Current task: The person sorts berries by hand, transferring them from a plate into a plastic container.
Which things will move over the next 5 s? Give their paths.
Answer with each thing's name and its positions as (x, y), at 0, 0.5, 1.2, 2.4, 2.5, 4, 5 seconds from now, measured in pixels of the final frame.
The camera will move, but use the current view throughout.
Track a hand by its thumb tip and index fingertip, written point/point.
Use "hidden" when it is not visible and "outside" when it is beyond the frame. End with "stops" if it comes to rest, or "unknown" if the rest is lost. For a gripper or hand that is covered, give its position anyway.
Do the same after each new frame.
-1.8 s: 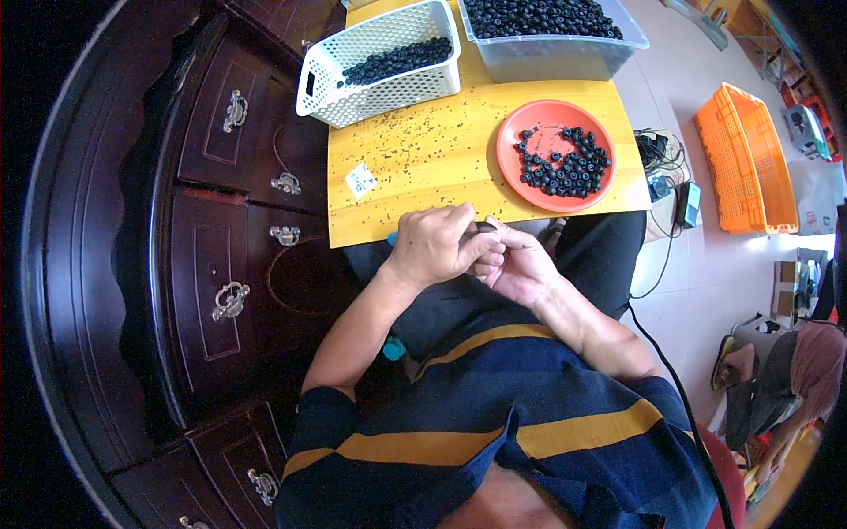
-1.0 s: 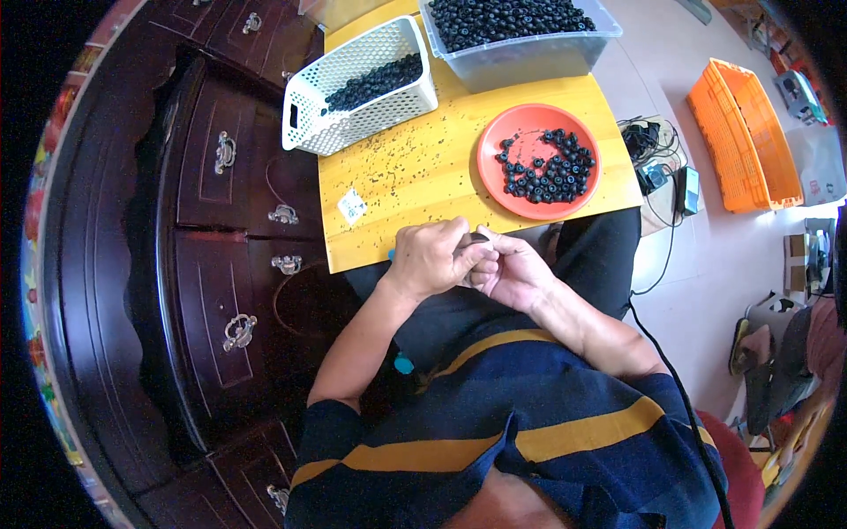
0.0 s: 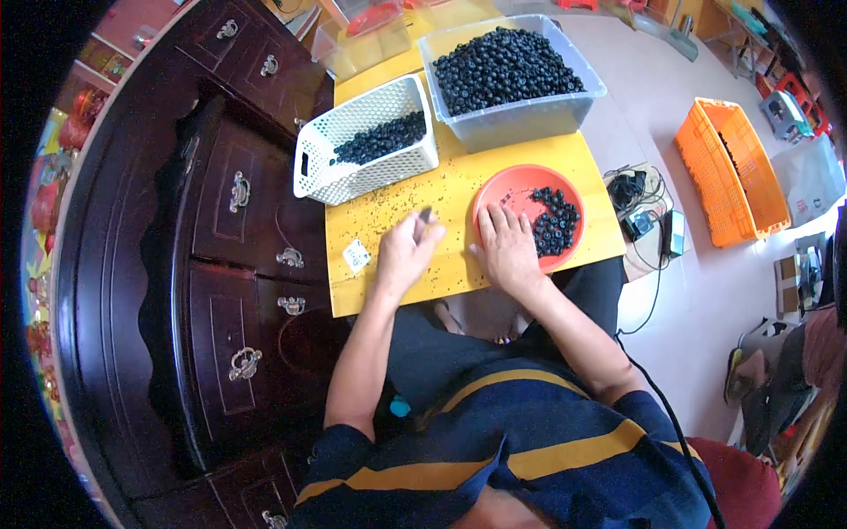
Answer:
small knife with blue handle: (423, 218) (445, 265) (457, 290) (462, 294) (462, 295) (494, 264) (453, 302)
handful of black berries: hidden hidden (532, 242) (533, 252) (532, 254) (514, 265) (501, 310)
left hand: (439, 228)/(430, 223) (461, 274)/(455, 268) (473, 300)/(468, 293) (475, 308)/(473, 303) (475, 309)/(473, 303) (505, 280)/(494, 242) (475, 293)/(474, 284)
right hand: (477, 248)/(488, 208) (485, 269)/(491, 252) (488, 258)/(504, 254) (527, 221)/(509, 219) (526, 224)/(507, 222) (525, 234)/(502, 250) (487, 276)/(476, 301)

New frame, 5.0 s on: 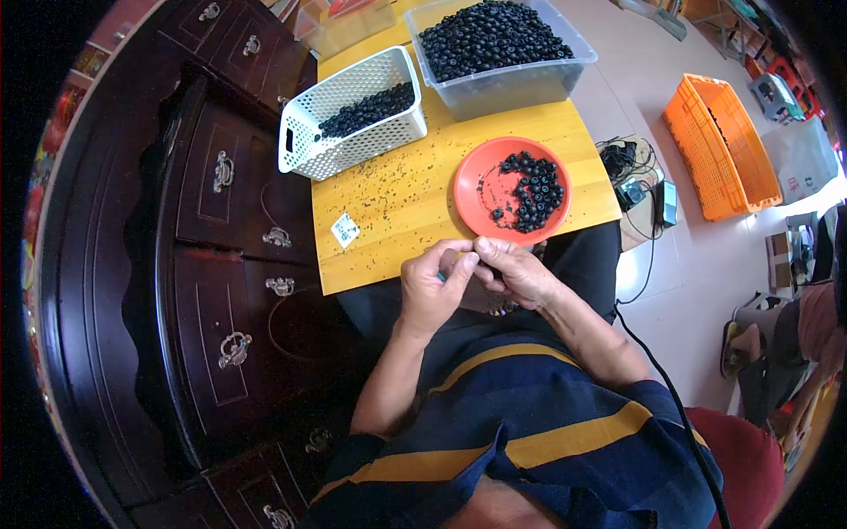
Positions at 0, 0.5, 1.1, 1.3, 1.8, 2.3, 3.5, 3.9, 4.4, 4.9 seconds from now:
small knife with blue handle: (447, 268) (449, 267) (459, 255) (461, 254) (465, 258) (457, 252) (437, 210) (472, 266) (475, 272) (457, 265)
handful of black berries: (498, 275) (499, 273) hidden hidden hidden hidden (484, 261) (488, 275) stops
left hand: (470, 258)/(469, 249) (471, 257)/(469, 249) (483, 260)/(455, 253) (492, 270)/(456, 255) (492, 272)/(456, 261) (489, 272)/(450, 256) (450, 223)/(440, 205) (474, 274)/(469, 257) (470, 276)/(469, 259) (459, 268)/(451, 256)
right hand: (482, 239)/(472, 266) (482, 238)/(480, 261) (488, 232)/(484, 255) (485, 237)/(486, 262) (481, 240)/(484, 267) (483, 241)/(470, 248) (489, 222)/(457, 229) (477, 241)/(450, 244) (478, 241)/(451, 244) (473, 251)/(468, 264)

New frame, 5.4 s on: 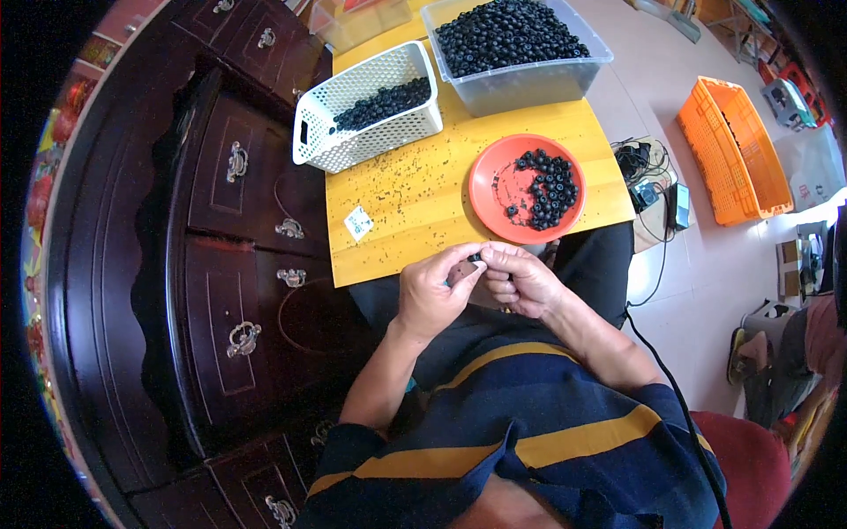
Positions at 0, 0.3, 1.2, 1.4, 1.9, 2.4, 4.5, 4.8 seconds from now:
small knife with blue handle: (459, 271) (460, 263) (472, 260) (470, 262) (465, 245) (384, 137) (460, 276) (463, 285)
left hand: (481, 266)/(480, 246) (483, 267)/(472, 247) (498, 272)/(466, 264) (497, 270)/(464, 262) (476, 259)/(457, 247) (405, 148)/(383, 134) (481, 272)/(475, 258) (475, 280)/(464, 280)
right hand: (488, 248)/(490, 263) (494, 241)/(499, 256) (492, 247)/(492, 256) (494, 247)/(486, 253) (486, 246)/(482, 264) (491, 243)/(470, 249) (489, 252)/(478, 270) (509, 232)/(497, 244)

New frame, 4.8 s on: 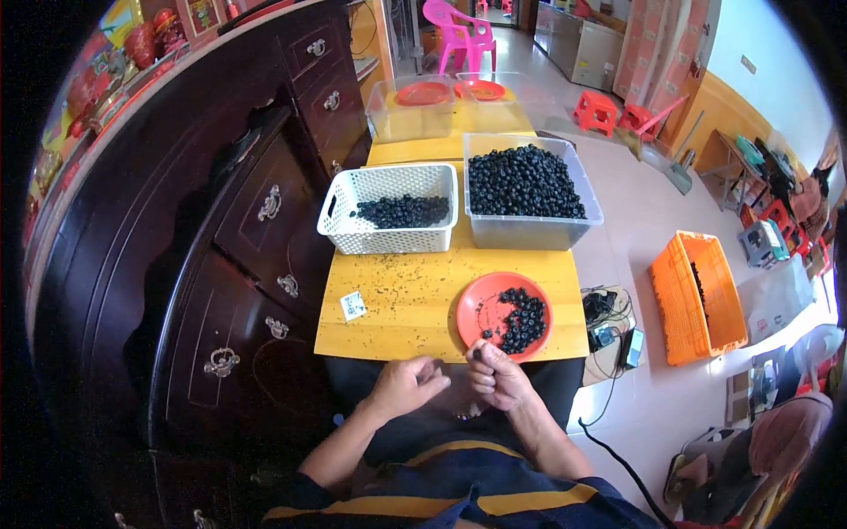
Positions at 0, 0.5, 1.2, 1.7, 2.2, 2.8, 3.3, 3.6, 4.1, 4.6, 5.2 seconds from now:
small knife with blue handle: (435, 383) (433, 395) (430, 408) hidden hidden hidden hidden hidden hidden (451, 347) (442, 347)
single black berry: (478, 354) (493, 338) (491, 332) hidden hidden hidden hidden hidden (497, 327) hidden hidden
left hand: (445, 381)/(436, 379) (452, 389)/(443, 380) (420, 368)/(432, 385) (380, 339)/(371, 343) (324, 310)/(313, 316) (321, 314)/(314, 321) (323, 318)/(314, 327) (325, 315)/(313, 316) (432, 332)/(430, 333) (479, 347)/(475, 331) (467, 346)/(467, 341)
right hand: (486, 349)/(472, 356) (509, 328)/(493, 336) (507, 324)/(490, 332) (604, 295)/(593, 301) (593, 294)/(583, 303) (592, 298)/(582, 306) (594, 305)/(584, 311) (609, 300)/(603, 303) (506, 320)/(495, 329) (481, 331)/(471, 346) (479, 334)/(468, 350)

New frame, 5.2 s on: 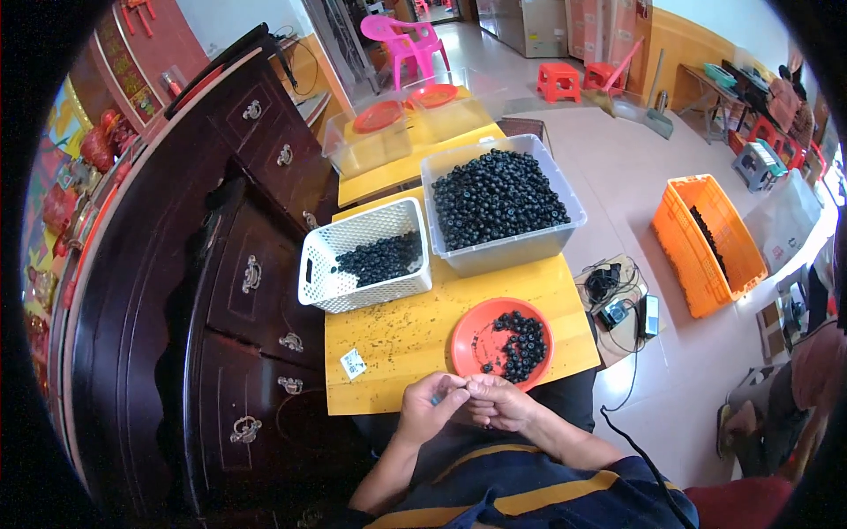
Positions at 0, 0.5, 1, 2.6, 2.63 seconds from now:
small knife with blue handle: (439, 397) (445, 401) hidden (455, 386) (456, 386)
right hand: (472, 379)/(465, 395) (472, 388)/(446, 393) (469, 390)/(451, 397) (470, 379)/(469, 386) (470, 378)/(469, 386)

